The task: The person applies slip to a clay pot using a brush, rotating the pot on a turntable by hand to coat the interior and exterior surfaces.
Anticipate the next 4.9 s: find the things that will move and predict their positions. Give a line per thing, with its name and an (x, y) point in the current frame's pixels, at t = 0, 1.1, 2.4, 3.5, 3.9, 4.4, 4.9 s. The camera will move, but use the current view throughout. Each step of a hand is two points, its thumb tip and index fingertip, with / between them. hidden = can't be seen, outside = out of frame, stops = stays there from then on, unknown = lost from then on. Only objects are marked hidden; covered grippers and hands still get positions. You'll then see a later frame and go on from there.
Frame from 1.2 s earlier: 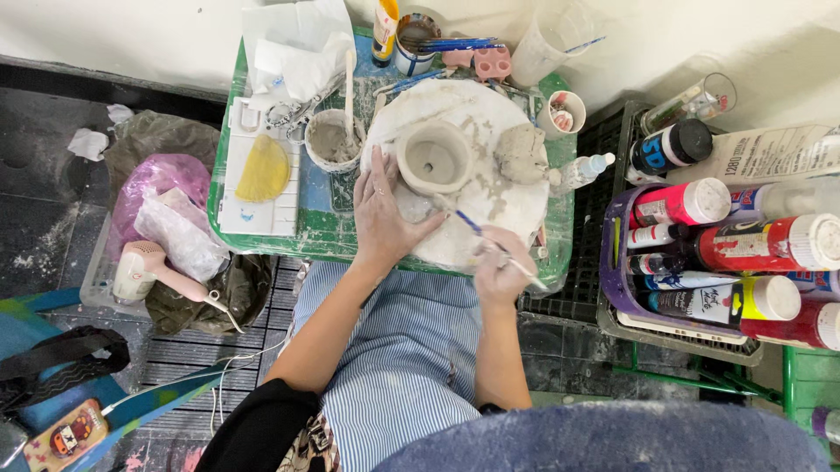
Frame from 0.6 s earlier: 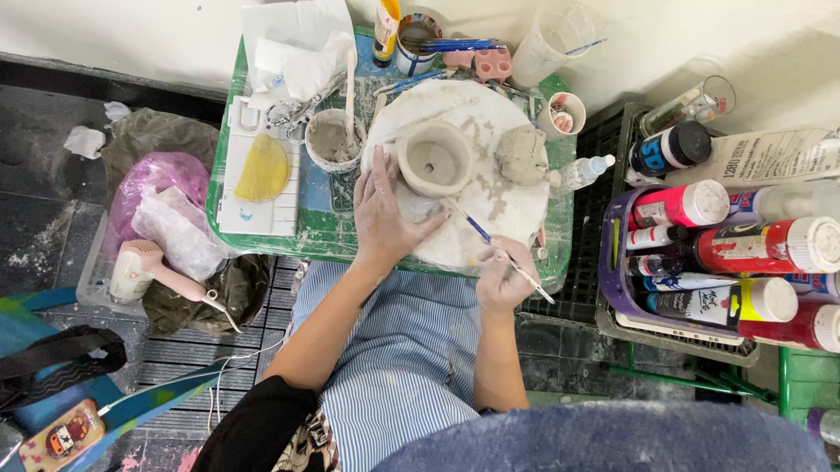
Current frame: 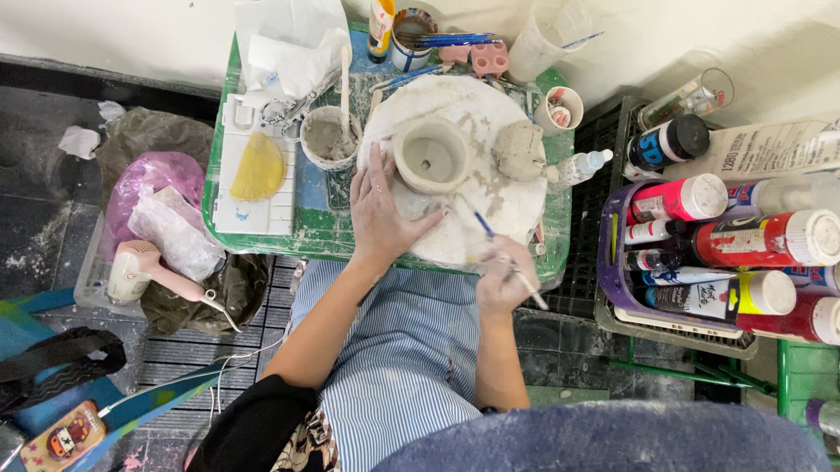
blue-handled paintbrush: (500, 249) (481, 246) (475, 166) (512, 155) (521, 155) (478, 238) (546, 221)
left hand: (441, 214)/(368, 144) (441, 211)/(370, 143) (440, 209)/(371, 138) (438, 211)/(374, 140) (438, 211)/(374, 140) (439, 211)/(374, 140) (437, 193)/(374, 100)
right hand: (503, 252)/(496, 242) (483, 245)/(476, 234) (489, 167)/(482, 162) (523, 141)/(503, 150) (539, 145)/(520, 153) (487, 232)/(479, 235) (553, 222)/(542, 215)

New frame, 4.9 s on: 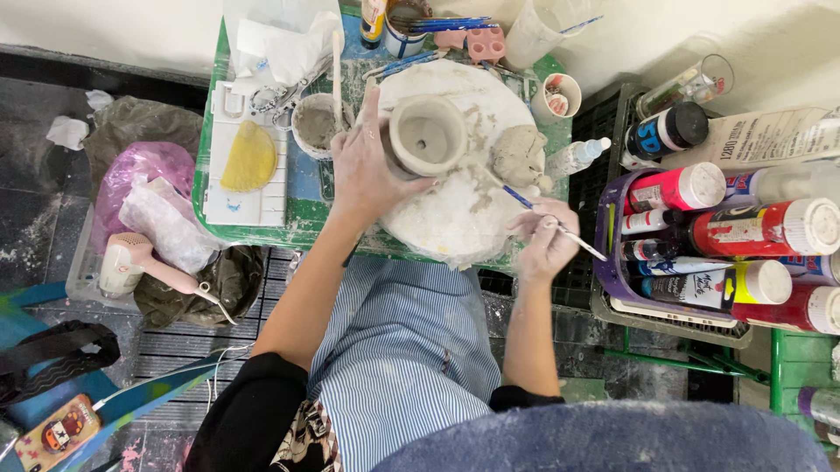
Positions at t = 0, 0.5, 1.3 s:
blue-handled paintbrush: (542, 214) (521, 201) (513, 194)
right hand: (550, 215)/(539, 208) (539, 205)/(527, 199) (514, 192)/(508, 188)

